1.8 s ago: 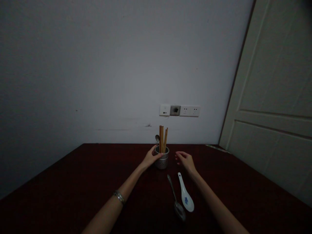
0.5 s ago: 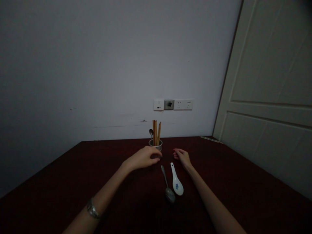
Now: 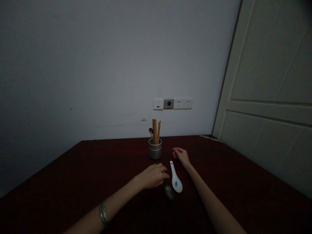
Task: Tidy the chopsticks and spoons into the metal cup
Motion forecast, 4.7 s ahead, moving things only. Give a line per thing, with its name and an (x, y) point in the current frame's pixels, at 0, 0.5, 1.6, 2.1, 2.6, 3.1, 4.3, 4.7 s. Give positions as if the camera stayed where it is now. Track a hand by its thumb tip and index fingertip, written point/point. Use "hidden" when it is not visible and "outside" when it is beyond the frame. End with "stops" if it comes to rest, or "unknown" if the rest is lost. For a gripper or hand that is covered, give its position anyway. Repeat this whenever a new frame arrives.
large metal spoon: (167, 185) (167, 186) (156, 143) (155, 144) (155, 145) (160, 137) (153, 138) (153, 137)
left hand: (163, 181)/(170, 179) (164, 183)/(167, 182) (159, 143)/(158, 142) (157, 144)/(157, 144) (158, 146)/(158, 145) (152, 141)/(152, 141) (157, 143)/(154, 139) (157, 144)/(154, 139)
right hand: (173, 150)/(173, 149) (173, 150)/(173, 150) (172, 151)/(172, 150) (162, 138)/(161, 139) (155, 142)/(156, 144) (161, 134)/(161, 135) (155, 139)/(155, 140) (155, 140)/(156, 141)

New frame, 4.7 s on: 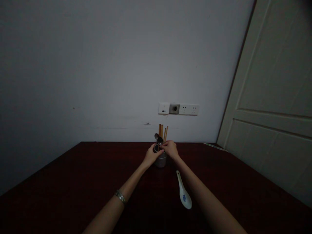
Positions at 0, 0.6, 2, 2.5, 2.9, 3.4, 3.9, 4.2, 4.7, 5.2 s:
white ceramic spoon: (183, 192) (183, 192) (183, 193) (176, 162) (176, 150) (173, 145) (168, 141) (166, 136) (164, 137) (165, 143)
left hand: (163, 151)/(160, 145) (163, 150)/(159, 144) (147, 134)/(144, 132) (160, 143)/(160, 144) (171, 156)/(167, 164) (164, 149)/(164, 155) (163, 132)/(164, 133) (164, 126)/(164, 127) (164, 128)/(164, 129) (166, 137)/(166, 137)
right hand: (161, 146)/(161, 147) (171, 146)/(171, 149) (178, 176)/(174, 175) (179, 150)/(178, 148) (183, 141)/(182, 138) (183, 139)/(183, 138) (172, 149)/(172, 145) (174, 146)/(173, 146) (161, 160)/(167, 145) (159, 165)/(162, 150)

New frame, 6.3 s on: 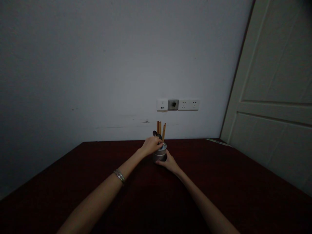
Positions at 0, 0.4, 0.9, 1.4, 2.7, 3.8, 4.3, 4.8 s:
left hand: (163, 144)/(163, 144) (160, 142)/(161, 142) (133, 146)/(135, 149) (126, 164)/(126, 160) (125, 170)/(126, 164) (124, 171)/(126, 164) (139, 164)/(133, 153) (164, 157)/(157, 145)
right hand: (157, 162)/(161, 149) (157, 163)/(161, 149) (161, 166)/(167, 147) (178, 171)/(183, 159) (183, 175)/(184, 168) stops

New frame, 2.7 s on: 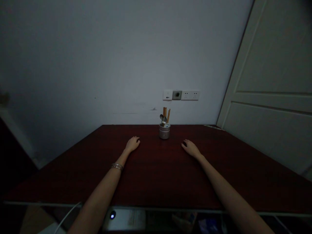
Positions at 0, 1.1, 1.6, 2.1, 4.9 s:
metal cup: (164, 132) (164, 132) (164, 132) (165, 131) (94, 142)
left hand: (139, 141)/(139, 138) (139, 141)/(139, 138) (150, 136)/(145, 130) (168, 132)/(163, 125) (98, 138)/(92, 136)

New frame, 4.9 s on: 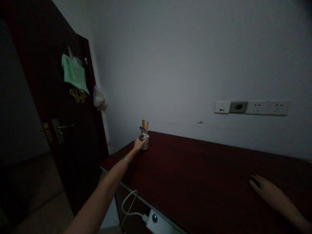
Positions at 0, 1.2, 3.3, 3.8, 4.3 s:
right hand: (249, 182)/(250, 177) (249, 182)/(248, 183) (146, 127)/(145, 127) (146, 126)/(145, 126) (147, 123)/(146, 123)

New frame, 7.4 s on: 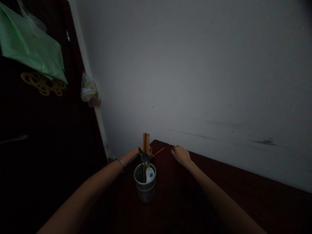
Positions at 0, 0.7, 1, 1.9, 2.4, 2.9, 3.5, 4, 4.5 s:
wooden chopstick: (175, 150) hidden hidden (193, 175) stops
wooden chopstick: hidden (146, 148) (144, 149) (180, 128) (191, 151) (184, 193) (179, 195) (187, 222) (187, 222)
wooden chopstick: hidden (148, 148) (146, 149) (182, 126) (217, 145) (217, 193) (211, 198) (220, 207) (220, 207)
left hand: (154, 153)/(151, 153) (141, 137)/(140, 142) (140, 137)/(141, 142) (178, 117)/(179, 108) (187, 134)/(186, 136) (181, 175)/(174, 160) (176, 180)/(173, 167) (158, 131)/(156, 122) (149, 145)/(148, 146)
right hand: (172, 149)/(173, 151) (146, 145)/(146, 146) (146, 143)/(146, 147) (177, 96)/(176, 99) (206, 112)/(203, 116) (210, 169)/(211, 171) (211, 172)/(211, 172) (177, 159)/(175, 154) (150, 202)/(159, 161)

